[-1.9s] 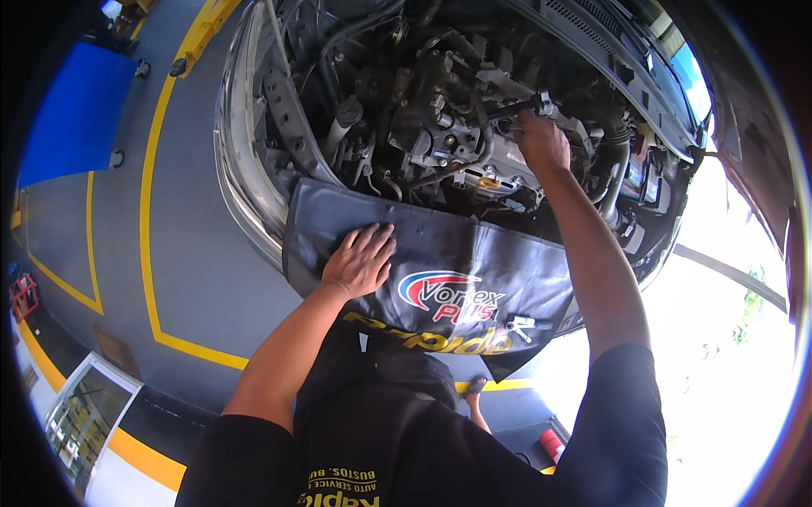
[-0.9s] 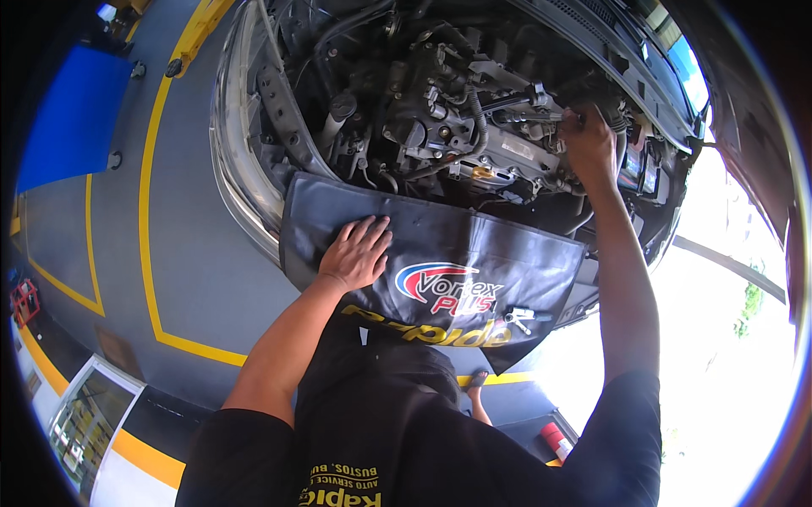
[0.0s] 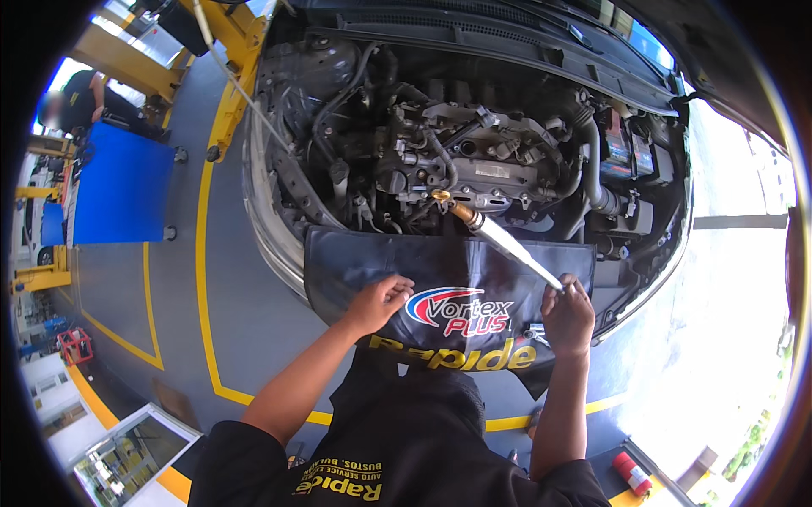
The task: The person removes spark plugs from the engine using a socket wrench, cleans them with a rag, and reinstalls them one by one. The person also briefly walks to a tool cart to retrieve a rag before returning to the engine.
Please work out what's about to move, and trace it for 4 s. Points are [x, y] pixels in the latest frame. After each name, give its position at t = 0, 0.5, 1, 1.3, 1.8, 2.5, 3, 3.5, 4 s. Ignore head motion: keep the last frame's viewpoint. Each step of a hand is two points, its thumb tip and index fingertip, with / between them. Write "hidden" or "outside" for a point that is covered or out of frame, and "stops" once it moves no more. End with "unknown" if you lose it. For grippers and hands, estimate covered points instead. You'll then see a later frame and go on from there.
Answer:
steel socket extension bar: [539, 270] [461, 292] [198, 339] [147, 332] [91, 273] [79, 230] [77, 206] [75, 196] [84, 182]
chrome spark plug socket: [496, 234] [446, 215] [160, 306] [129, 318] [80, 264] [75, 227] [77, 202] [75, 187] [85, 176]
spark plug: [462, 212] [433, 166] [138, 289] [117, 311] [73, 259] [72, 226] [76, 199] [75, 181] [85, 171]
left hand: [405, 297]/[409, 287] [340, 387]/[339, 388] [267, 421]/[273, 418] [203, 389]/[207, 382] [177, 370]/[181, 368] [64, 240]/[67, 240] [79, 227]/[77, 228] [79, 163]/[81, 160] [89, 160]/[89, 158]
right hand: [576, 286]/[563, 279] [469, 335]/[452, 320] [216, 360]/[213, 357] [154, 345]/[165, 347] [94, 281]/[102, 287] [77, 233]/[82, 235] [74, 210]/[79, 212] [71, 201]/[77, 204] [80, 185]/[86, 189]

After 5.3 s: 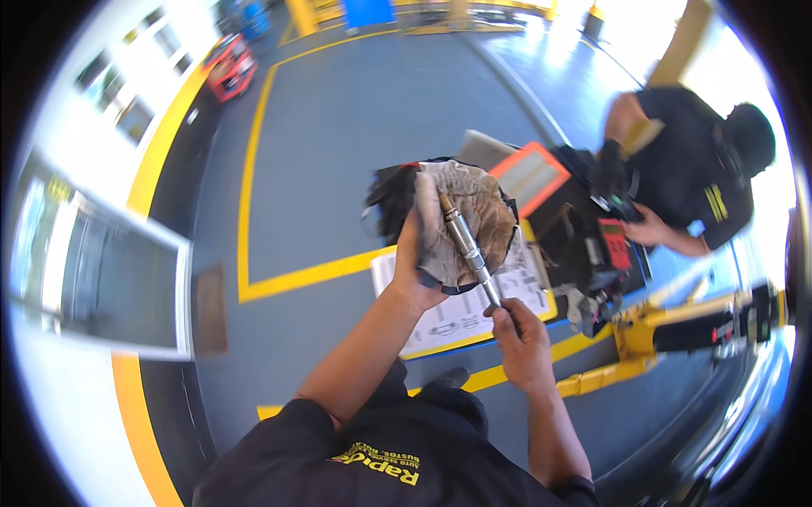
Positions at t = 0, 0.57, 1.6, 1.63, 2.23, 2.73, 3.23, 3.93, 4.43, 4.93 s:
steel socket extension bar: [490, 290] [336, 350] [249, 360] [249, 362] [261, 376] [266, 391] [279, 409] [296, 381] [511, 440] [631, 469]
chrome spark plug socket: [463, 238] [313, 296] [233, 290] [234, 292] [250, 312] [259, 316] [275, 348] [277, 317] [548, 383] [660, 440]
spark plug: [447, 204] [216, 315] [221, 342] [219, 342] [236, 360] [246, 365] [239, 386] [261, 366] [475, 395] [635, 313]
dirty brown and black rag: [469, 222] [222, 309] [218, 335] [216, 335] [234, 348] [245, 357] [244, 369] [268, 360] [480, 393] [637, 317]
left hand: [413, 202]/[460, 198] [192, 293]/[212, 267] [195, 329]/[237, 305] [194, 331]/[235, 306] [205, 333]/[241, 309] [214, 343]/[251, 327] [241, 389]/[270, 349] [234, 336]/[276, 324] [459, 361]/[513, 364] [623, 283]/[656, 285]
right hand: [495, 313]/[488, 317] [335, 372]/[343, 379] [232, 364]/[244, 370] [232, 365]/[244, 372] [238, 388]/[255, 386] [241, 405]/[254, 398] [252, 420]/[266, 412] [279, 399]/[292, 395] [482, 448]/[483, 448] [609, 472]/[605, 471]

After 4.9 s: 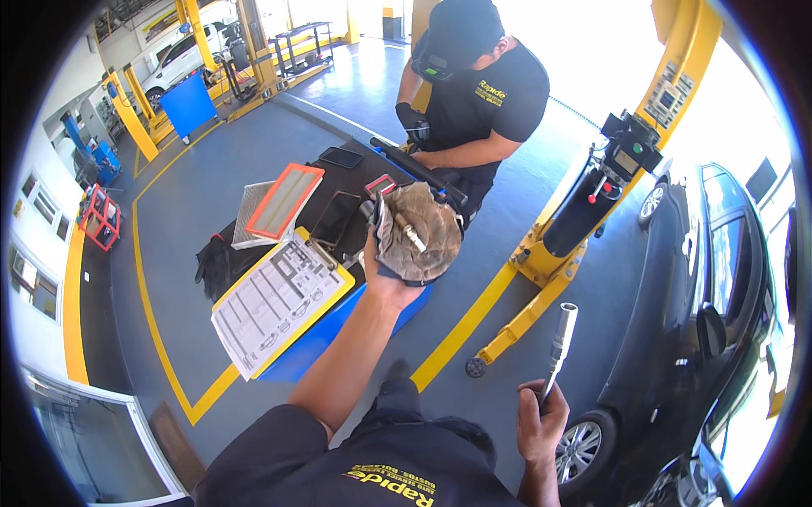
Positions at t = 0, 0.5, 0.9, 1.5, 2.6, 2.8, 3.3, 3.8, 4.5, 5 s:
steel socket extension bar: [553, 374] [558, 296] [547, 273] [547, 279] [544, 284] [541, 289] [507, 302] [535, 499] outside hidden
chrome spark plug socket: [566, 324] [562, 263] [547, 244] [549, 249] [544, 255] [542, 259] [483, 268] [555, 463] outside hidden
spark plug: [410, 232] [403, 169] [389, 172] [388, 162] [396, 156] [395, 157] [470, 213] [588, 439] hidden hidden
dirty brown and black rag: [416, 233] [409, 167] [393, 164] [394, 160] [401, 152] [399, 153] [475, 210] [609, 428] hidden hidden
left hand: [371, 216]/[415, 195] [386, 154]/[408, 144] [378, 150]/[393, 149] [380, 145]/[391, 143] [388, 138]/[403, 135] [387, 139]/[402, 136] [448, 183]/[485, 198] [619, 390]/[623, 426] unknown
right hand: [524, 391]/[521, 394] [539, 310]/[537, 316] [533, 285]/[530, 292] [532, 288]/[530, 297] [529, 295]/[526, 302] [524, 300]/[523, 306] [508, 310]/[510, 301] outside/[535, 499] outside unknown

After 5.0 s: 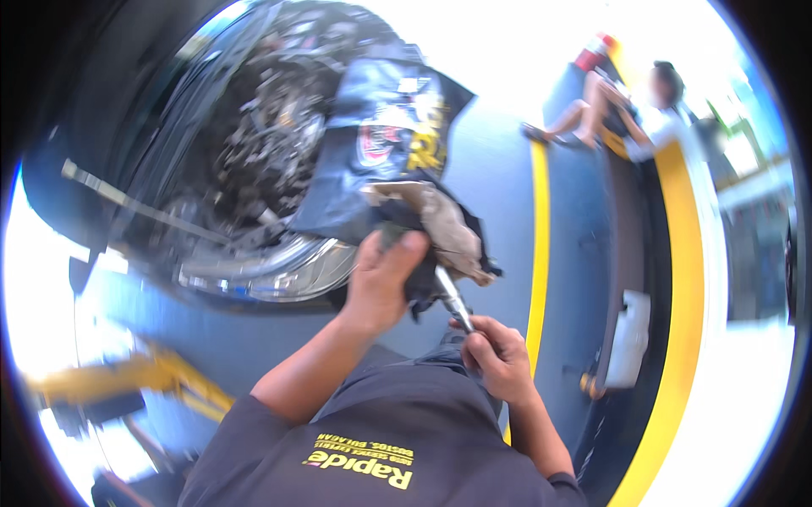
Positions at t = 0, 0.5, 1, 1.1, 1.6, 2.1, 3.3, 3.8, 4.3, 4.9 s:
steel socket extension bar: [463, 319] [438, 181] [385, 116] [383, 110] [303, 71] [275, 101] hidden hidden hidden hidden
chrome spark plug socket: [445, 285] [403, 184] [359, 129] [356, 124] [287, 90] [273, 112] hidden hidden hidden hidden
spark plug: hidden hidden [334, 138] [332, 135] [275, 102] hidden hidden hidden hidden hidden
dirty brown and black rag: [429, 234] [343, 157] [304, 109] [302, 102] [362, 137] [375, 157] hidden [373, 160] stops
left hand: [413, 231]/[440, 220] [344, 167]/[351, 166] [312, 126]/[313, 123] [312, 116]/[312, 114] [369, 139]/[365, 155] [378, 160]/[370, 180] unknown
right hand: [467, 334]/[459, 322] [435, 191]/[428, 180] [389, 117]/[386, 124] [389, 107]/[386, 116] [310, 62]/[302, 65] [277, 93]/[273, 97] [267, 123]/[265, 123] [268, 127]/[269, 124] [265, 130]/[269, 120] [263, 135]/[267, 130]

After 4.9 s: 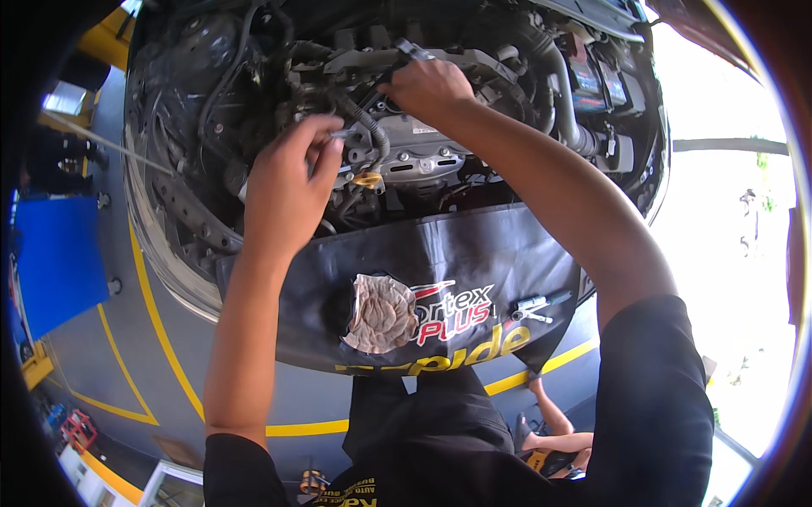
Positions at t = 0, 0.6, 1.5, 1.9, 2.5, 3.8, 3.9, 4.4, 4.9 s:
left hand: [334, 143]/[336, 130] [398, 98]/[401, 79] [375, 92]/[371, 76] [392, 86]/[383, 72] [385, 99]/[382, 79] [397, 92]/[398, 79] [398, 91]/[397, 78] [379, 90]/[368, 71] [385, 79]/[383, 68]
right hand: [389, 94]/[405, 95] [524, 250]/[525, 251] [530, 283]/[527, 279] [524, 288]/[521, 283] [506, 298]/[500, 292] [485, 308]/[481, 300] [484, 309]/[479, 300] [465, 322]/[460, 313] [467, 332]/[463, 326]

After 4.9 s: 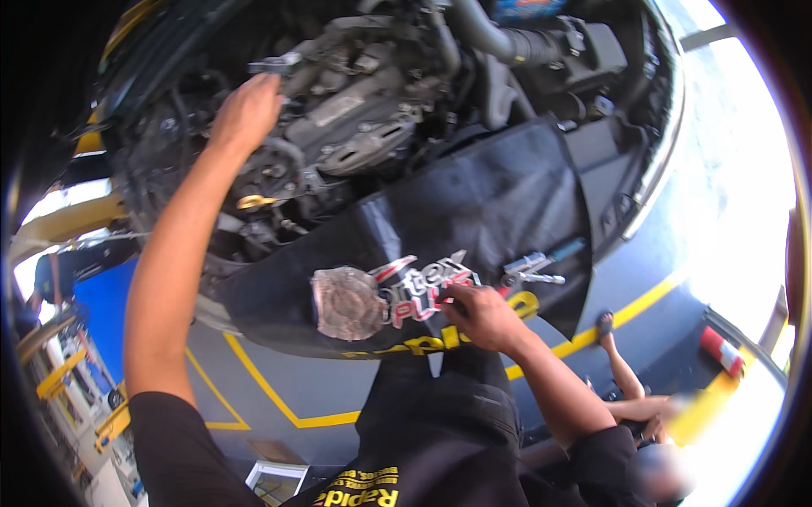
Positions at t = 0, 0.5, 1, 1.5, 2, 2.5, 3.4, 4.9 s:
steel socket extension bar: hidden [194, 88] [322, 340] [394, 406] [386, 372] [424, 362] [411, 348] hidden
chrome spark plug socket: hidden [251, 95] [373, 339] [461, 273] [524, 223] [527, 250] stops
chrome deep socket: [524, 264] [524, 264] [524, 264] [524, 264] [524, 264] [519, 263] [424, 335] hidden
left hand: [277, 94]/[272, 86] [171, 79]/[169, 80] [325, 360]/[314, 337] [381, 408]/[372, 396] [391, 355]/[403, 339] [433, 355]/[447, 344] [410, 358]/[417, 337] [290, 91]/[276, 90]
right hand: [445, 308]/[445, 301] [415, 245]/[413, 230] [373, 356]/[379, 334] [433, 404]/[435, 392] [530, 244]/[520, 229] [533, 268]/[516, 240] [450, 320]/[457, 307] [454, 229]/[451, 224]

